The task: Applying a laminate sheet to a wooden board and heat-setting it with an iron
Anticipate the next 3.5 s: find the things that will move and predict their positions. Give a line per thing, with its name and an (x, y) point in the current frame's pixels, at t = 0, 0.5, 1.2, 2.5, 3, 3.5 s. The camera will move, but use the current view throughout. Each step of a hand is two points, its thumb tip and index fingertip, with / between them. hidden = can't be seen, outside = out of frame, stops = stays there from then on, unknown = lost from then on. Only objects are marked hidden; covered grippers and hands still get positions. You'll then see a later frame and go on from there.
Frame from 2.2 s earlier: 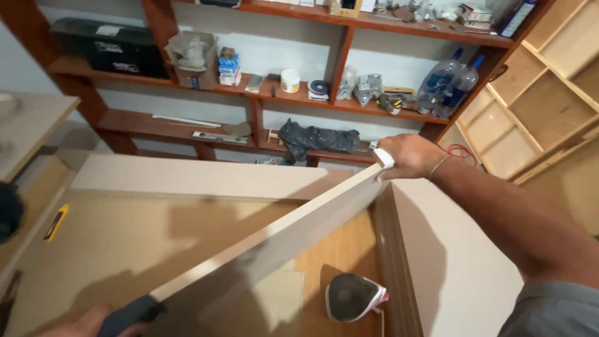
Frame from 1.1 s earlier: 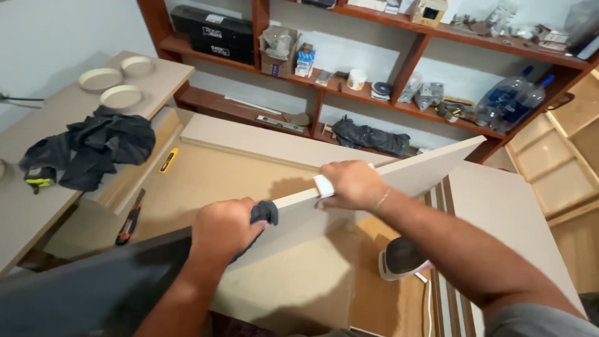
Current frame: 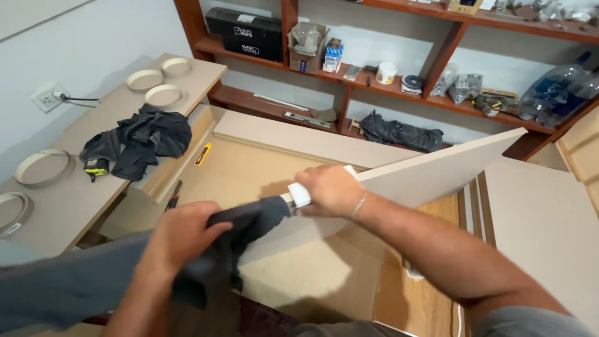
white rectangular pressing block: (302, 194) (278, 195) (250, 206) (444, 147) (497, 134) (467, 143)
long beige laminated board: (285, 229) (242, 234) (255, 236) (314, 211) (316, 218) (309, 215)
dark gray cloth sheet: (108, 271) (73, 289) (106, 281) hidden hidden (207, 239)
left hand: (230, 225)/(218, 216) (192, 242)/(177, 223) (241, 229)/(215, 222) unknown
right hand: (304, 210)/(304, 188) (277, 218)/(282, 189) (256, 226)/(256, 196) (431, 165)/(444, 142) (485, 152)/(494, 131) (461, 162)/(462, 142)

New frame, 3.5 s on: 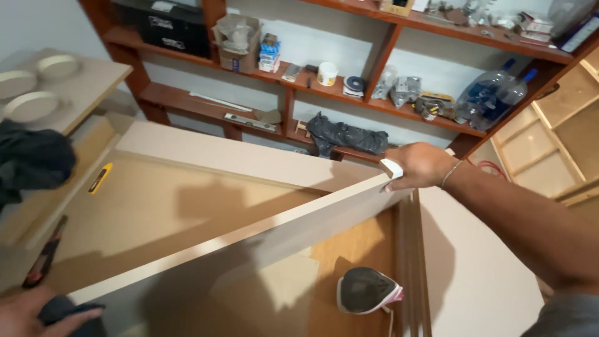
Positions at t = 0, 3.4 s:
white rectangular pressing block: (393, 168) (372, 174)
dark gray cloth sheet: (66, 315) (78, 296)
left hand: (68, 311)/(49, 287) (88, 288)/(52, 285)
right hand: (387, 190)/(388, 166) (360, 197)/(368, 172)

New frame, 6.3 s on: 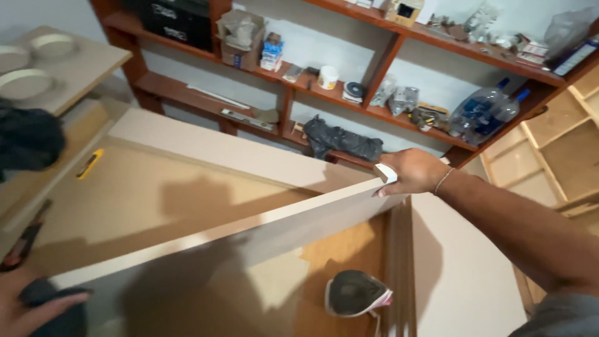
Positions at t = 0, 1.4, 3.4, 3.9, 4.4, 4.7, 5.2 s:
white rectangular pressing block: (387, 173) (157, 255) (430, 156) (482, 152) (447, 262) (445, 277) (438, 321)
long beige laminated board: (197, 267) (117, 291) (269, 233) (258, 229) (250, 225) (230, 242) (159, 272)
right hand: (380, 196)/(385, 174) (184, 262)/(191, 225) (409, 180)/(419, 156) (443, 155)/(456, 151) (427, 258)/(448, 261) (424, 235)/(443, 224) (236, 249)/(250, 197)

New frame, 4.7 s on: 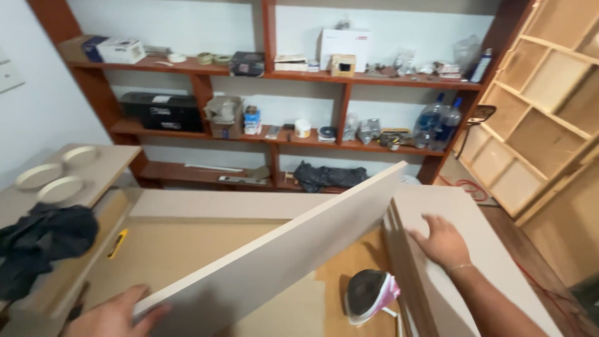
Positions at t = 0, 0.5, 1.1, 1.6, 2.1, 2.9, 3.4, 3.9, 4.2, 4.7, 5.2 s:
white rectangular pressing block: (435, 257) (437, 272) stops
long beige laminated board: (248, 276) (197, 306) (166, 319) (154, 328) (205, 301) (208, 302) (223, 290) (217, 299) (214, 305) (216, 303) (233, 298)
left hand: (167, 308)/(148, 292) (160, 301)/(149, 288) (128, 319)/(105, 311) outside (174, 234)/(173, 215) (184, 314)/(168, 319) (206, 279)/(200, 282) (193, 288)/(182, 281) (196, 287)/(182, 281) (199, 283)/(184, 274) (215, 275)/(205, 263)
right hand: (406, 232)/(420, 219) (254, 276)/(256, 231) (254, 282)/(251, 235) (246, 282)/(246, 237) (249, 283)/(244, 236) (247, 286)/(245, 236) (250, 289)/(248, 239) (232, 288)/(235, 248) (196, 266)/(215, 267) (223, 251)/(235, 251) (227, 261)/(224, 246)

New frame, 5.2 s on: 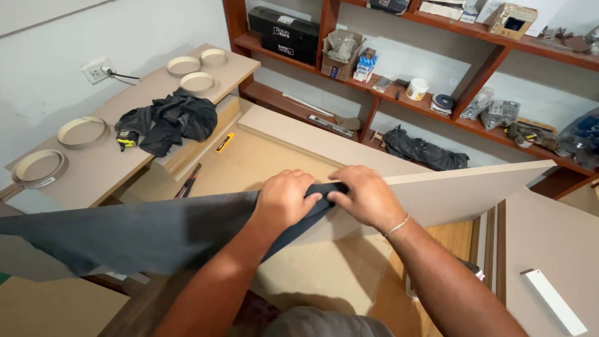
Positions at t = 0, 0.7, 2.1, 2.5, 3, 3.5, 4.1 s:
long beige laminated board: (328, 225) (323, 222) (364, 220) (359, 228) (361, 208) (354, 209) (350, 209)
dark gray cloth sheet: (164, 234) (168, 229) (297, 247) (300, 253) (291, 225) (284, 227) (273, 233)
left hand: (317, 198)/(310, 185) (304, 196)/(296, 188) (270, 239)/(261, 227) (265, 247)/(269, 225) (273, 212)/(259, 209) (273, 215)/(260, 206) (247, 220)/(225, 213)
right hand: (334, 191)/(334, 177) (344, 193)/(344, 179) (392, 225)/(388, 220) (389, 228)/(389, 221) (366, 242)/(367, 232) (348, 274)/(348, 260) (385, 202)/(389, 185)

